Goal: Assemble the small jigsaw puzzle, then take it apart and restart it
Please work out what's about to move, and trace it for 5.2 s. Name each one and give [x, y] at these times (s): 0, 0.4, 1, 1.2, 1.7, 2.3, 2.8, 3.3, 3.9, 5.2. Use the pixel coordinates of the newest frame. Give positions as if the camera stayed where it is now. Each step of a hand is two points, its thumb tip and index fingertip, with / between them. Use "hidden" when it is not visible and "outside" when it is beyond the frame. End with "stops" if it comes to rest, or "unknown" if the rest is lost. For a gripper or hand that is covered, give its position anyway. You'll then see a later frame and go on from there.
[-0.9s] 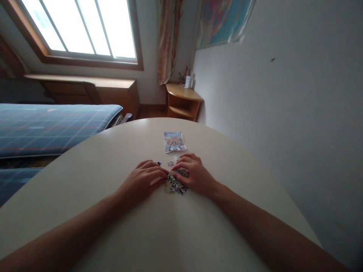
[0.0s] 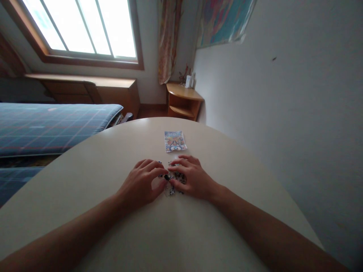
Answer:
pile of small jigsaw pieces: [176, 180] [177, 179] [177, 179] [177, 179] [177, 178] [178, 182] [177, 170] [177, 169] [182, 177] [181, 177]
left hand: [165, 179]/[168, 176] [166, 178]/[167, 180] [155, 165]/[155, 166] [155, 172]/[158, 172] [164, 181]/[165, 180] [162, 173]/[162, 175] [162, 175]/[169, 173] [163, 177]/[171, 174] [170, 196]/[178, 192] [164, 176]/[167, 175]
right hand: [171, 182]/[167, 171] [172, 180]/[171, 175] [171, 181]/[171, 176] [171, 181]/[170, 176] [174, 181]/[172, 176] [167, 193]/[166, 183] [166, 192]/[166, 194] [166, 191]/[166, 192] [189, 159]/[183, 158] [188, 164]/[187, 165]

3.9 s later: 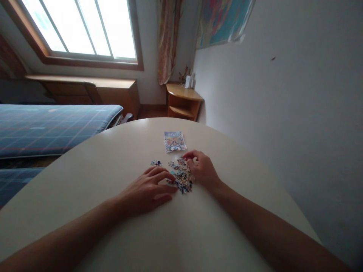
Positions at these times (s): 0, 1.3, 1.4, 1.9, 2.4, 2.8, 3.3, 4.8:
left hand: [170, 196]/[178, 192] [164, 175]/[167, 175] [160, 172]/[163, 171] [167, 188]/[179, 178] [167, 188]/[177, 184] [166, 189]/[177, 189] [163, 177]/[172, 172] [165, 184]/[177, 176]
right hand: [188, 159]/[183, 158] [188, 163]/[187, 165] [188, 161]/[187, 162] [184, 174]/[179, 167] [181, 173]/[180, 172] [195, 159]/[191, 162] [187, 165]/[182, 161] [187, 162]/[184, 160]

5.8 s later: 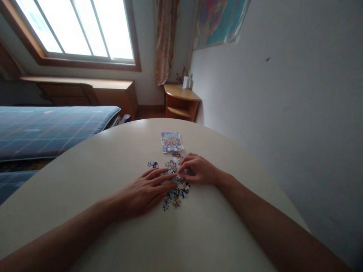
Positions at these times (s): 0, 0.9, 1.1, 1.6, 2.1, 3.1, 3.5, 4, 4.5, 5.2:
pile of small jigsaw pieces: [176, 184] [176, 184] [176, 183] [177, 181] [176, 180] [174, 177] [174, 177] [174, 177] [174, 177] [170, 173]
left hand: [164, 193]/[178, 186] [164, 192]/[179, 187] [164, 200]/[179, 196] [165, 204]/[180, 199] [165, 200]/[180, 192] [168, 206]/[179, 205] [169, 200]/[176, 201] [165, 188]/[171, 188] [167, 188]/[171, 181] [173, 206]/[176, 205]
right hand: [182, 176]/[177, 175] [179, 185]/[177, 179] [179, 177]/[178, 177] [177, 167]/[176, 168] [180, 164]/[178, 163] [183, 171]/[184, 170] [184, 171]/[184, 169] [185, 172]/[186, 172] [183, 190]/[186, 184] [179, 167]/[177, 168]

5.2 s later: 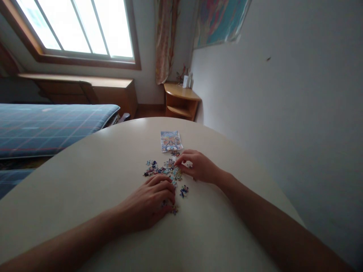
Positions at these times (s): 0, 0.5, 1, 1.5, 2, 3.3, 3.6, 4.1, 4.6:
pile of small jigsaw pieces: [170, 172] [170, 172] [172, 173] [170, 174] [167, 176] [166, 169] [167, 164] stops
left hand: [172, 206]/[175, 205] [169, 200]/[170, 202] [167, 182]/[167, 181] [164, 184]/[165, 171] [160, 176]/[156, 159] [160, 174]/[159, 157] [163, 186]/[171, 183] [152, 168]/[154, 159] [146, 162]/[147, 155]
right hand: [178, 166]/[176, 168] [179, 162]/[177, 161] [180, 162]/[177, 161] [177, 170]/[172, 157] [173, 202]/[161, 168] [177, 166]/[173, 161] [177, 169]/[172, 160] [177, 171]/[176, 157] [185, 162]/[182, 155]

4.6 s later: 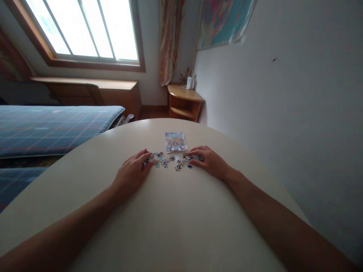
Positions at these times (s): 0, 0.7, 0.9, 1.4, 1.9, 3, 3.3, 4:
pile of small jigsaw pieces: [172, 161] [172, 160] [171, 160] [171, 160] [171, 159] [173, 159] [174, 159] [179, 158]
dark jigsaw piece: [178, 168] [178, 168] [178, 168] [176, 171] [173, 174] [172, 178] [164, 168] hidden
left hand: [152, 161]/[152, 155] [160, 170]/[164, 167] [162, 172]/[168, 170] [161, 171]/[166, 169] [167, 186]/[176, 181] [165, 182]/[172, 183] [157, 167]/[162, 161] [160, 171]/[169, 165]
right hand: [190, 162]/[187, 155] [185, 169]/[182, 165] [186, 167]/[183, 165] [185, 173]/[179, 170] [185, 175]/[180, 172] [184, 182]/[170, 168] [183, 181]/[170, 168] [179, 196]/[165, 186]

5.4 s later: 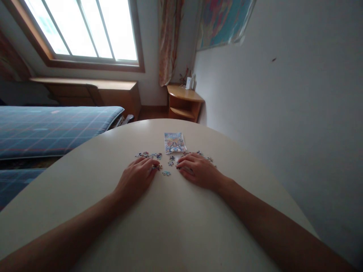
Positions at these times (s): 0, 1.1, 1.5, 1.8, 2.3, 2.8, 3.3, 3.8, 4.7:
turquoise jigsaw piece: [167, 174] [167, 174] [166, 173] [167, 173] [172, 176] [177, 179] stops
light blue jigsaw piece: hidden hidden [154, 177] [161, 183] stops
left hand: [155, 168]/[158, 165] [149, 171]/[157, 166] [149, 166]/[155, 167] [154, 173]/[163, 176] [153, 178]/[168, 172] [163, 175]/[166, 173] [165, 188]/[174, 181] [166, 192]/[178, 188] [159, 155]/[162, 155]
right hand: [181, 171]/[177, 168] [181, 171]/[176, 168] [177, 188]/[168, 180] [178, 188]/[169, 179] [176, 199]/[165, 186] [181, 181]/[181, 182] [200, 152]/[196, 150] [196, 155]/[191, 152] [191, 154]/[188, 151]

